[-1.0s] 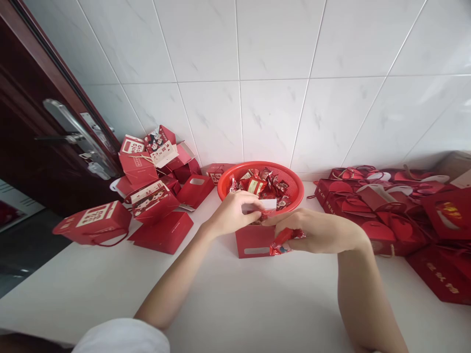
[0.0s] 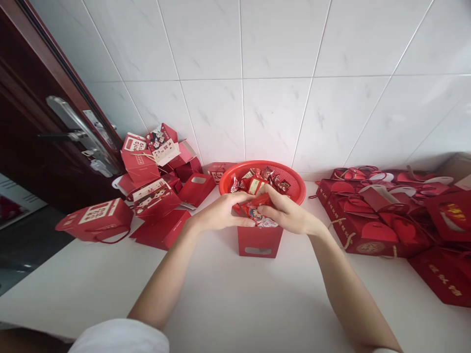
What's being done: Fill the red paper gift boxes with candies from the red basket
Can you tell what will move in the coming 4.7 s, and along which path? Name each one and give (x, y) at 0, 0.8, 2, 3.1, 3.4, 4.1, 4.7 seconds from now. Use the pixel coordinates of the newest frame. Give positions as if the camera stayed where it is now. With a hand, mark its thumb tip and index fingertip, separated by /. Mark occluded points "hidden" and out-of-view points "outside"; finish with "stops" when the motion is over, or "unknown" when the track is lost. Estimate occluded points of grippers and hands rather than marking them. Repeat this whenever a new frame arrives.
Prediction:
red gift box with oval window: (260, 237) (260, 237) (264, 232) (263, 226) (261, 223) (266, 217) (266, 221)
handful of red and orange wrapped candies: (255, 210) (249, 215) (261, 247) (258, 240) (259, 240) (269, 237) (266, 239)
left hand: (257, 224)/(262, 200) (253, 231)/(265, 201) (257, 216)/(269, 208) (260, 210)/(270, 213) (258, 202)/(263, 201) (253, 191)/(248, 169) (253, 192)/(254, 184)
right hand: (259, 207)/(259, 205) (253, 216)/(253, 228) (272, 215)/(263, 202) (276, 215)/(267, 204) (277, 208)/(268, 195) (278, 185)/(283, 191) (281, 182)/(278, 189)

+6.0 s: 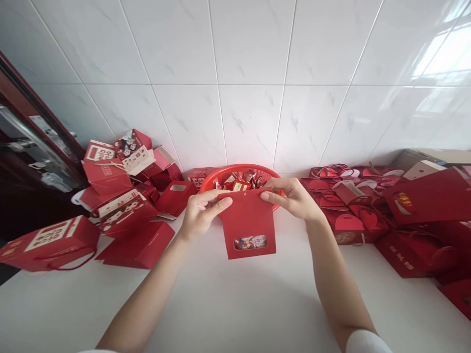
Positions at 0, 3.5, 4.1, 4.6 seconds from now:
red gift box with oval window: (249, 225) (434, 292) stops
red and cream gift box with cord handles: (52, 245) hidden (255, 251) (251, 260)
handful of red and orange wrapped candies: (249, 242) (442, 301) stops
right hand: (260, 193)/(263, 201) (306, 245)/(303, 243) (276, 246)/(267, 238) (276, 254)/(264, 228)

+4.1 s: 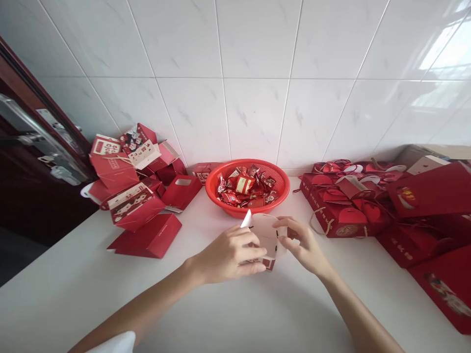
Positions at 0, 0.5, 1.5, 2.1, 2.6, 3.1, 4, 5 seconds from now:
red and cream gift box with cord handles: (261, 241) (257, 249) (252, 245) stops
handful of red and white wrapped candies: hidden hidden hidden hidden (259, 180) (258, 175) (276, 173) (269, 179)
left hand: (264, 262)/(266, 257) (255, 284)/(263, 230) (257, 207)/(263, 201) (268, 208)/(265, 201) (265, 190)/(262, 185) (266, 177)/(260, 178) (247, 201)/(249, 195) (252, 176)/(255, 175)
right hand: (282, 236)/(272, 229) (282, 244)/(269, 220) (281, 229)/(276, 232) (279, 231)/(276, 234) (277, 232)/(275, 233) (278, 230)/(276, 231) (276, 168)/(277, 173) (265, 173)/(271, 176)

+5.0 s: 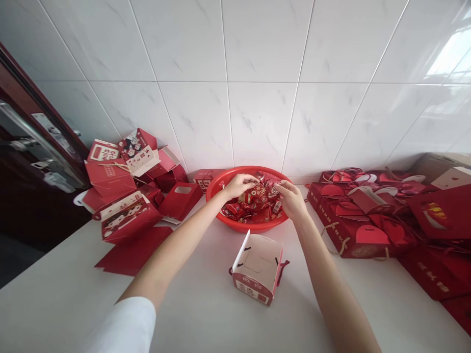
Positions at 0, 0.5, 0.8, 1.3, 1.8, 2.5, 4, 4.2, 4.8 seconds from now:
left hand: (257, 185)/(260, 184) (251, 199)/(256, 200) (246, 211)/(251, 209) (244, 223)/(245, 213) (239, 202)/(248, 201) (243, 193)/(250, 194) (265, 184)/(267, 179) (266, 184)/(266, 179) (264, 210)/(264, 207)

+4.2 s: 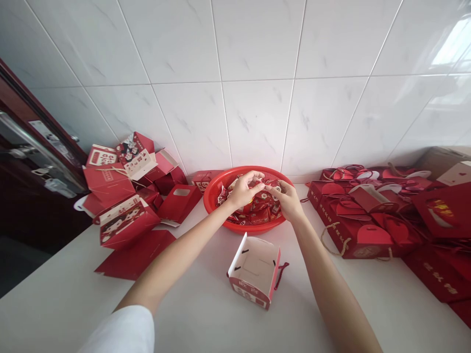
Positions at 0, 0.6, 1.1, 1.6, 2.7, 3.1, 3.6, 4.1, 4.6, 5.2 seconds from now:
left hand: (264, 185)/(264, 179) (263, 211)/(264, 208) (246, 197)/(247, 203) (240, 195)/(241, 198) (248, 205)/(257, 203) (253, 198)/(260, 198) (257, 207)/(271, 208) (255, 224)/(269, 217) (264, 210)/(261, 218) (263, 193)/(265, 198)
right hand: (266, 185)/(272, 189) (273, 181)/(278, 183) stops

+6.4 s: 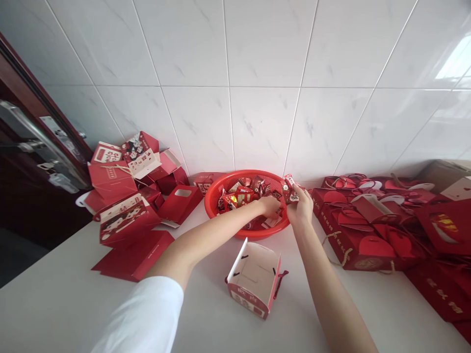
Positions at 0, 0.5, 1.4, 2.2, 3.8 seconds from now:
handful of red and white wrapped candies: (290, 189) (290, 188) (291, 189) (287, 191) (247, 296)
left hand: (277, 219)/(277, 217) (273, 220)/(274, 217) (271, 206)/(276, 207) (268, 197)/(268, 198) unknown
right hand: (292, 183)/(298, 191) (292, 182)/(296, 187) (292, 183)/(297, 189) (285, 182)/(291, 187) (247, 261)/(241, 268)

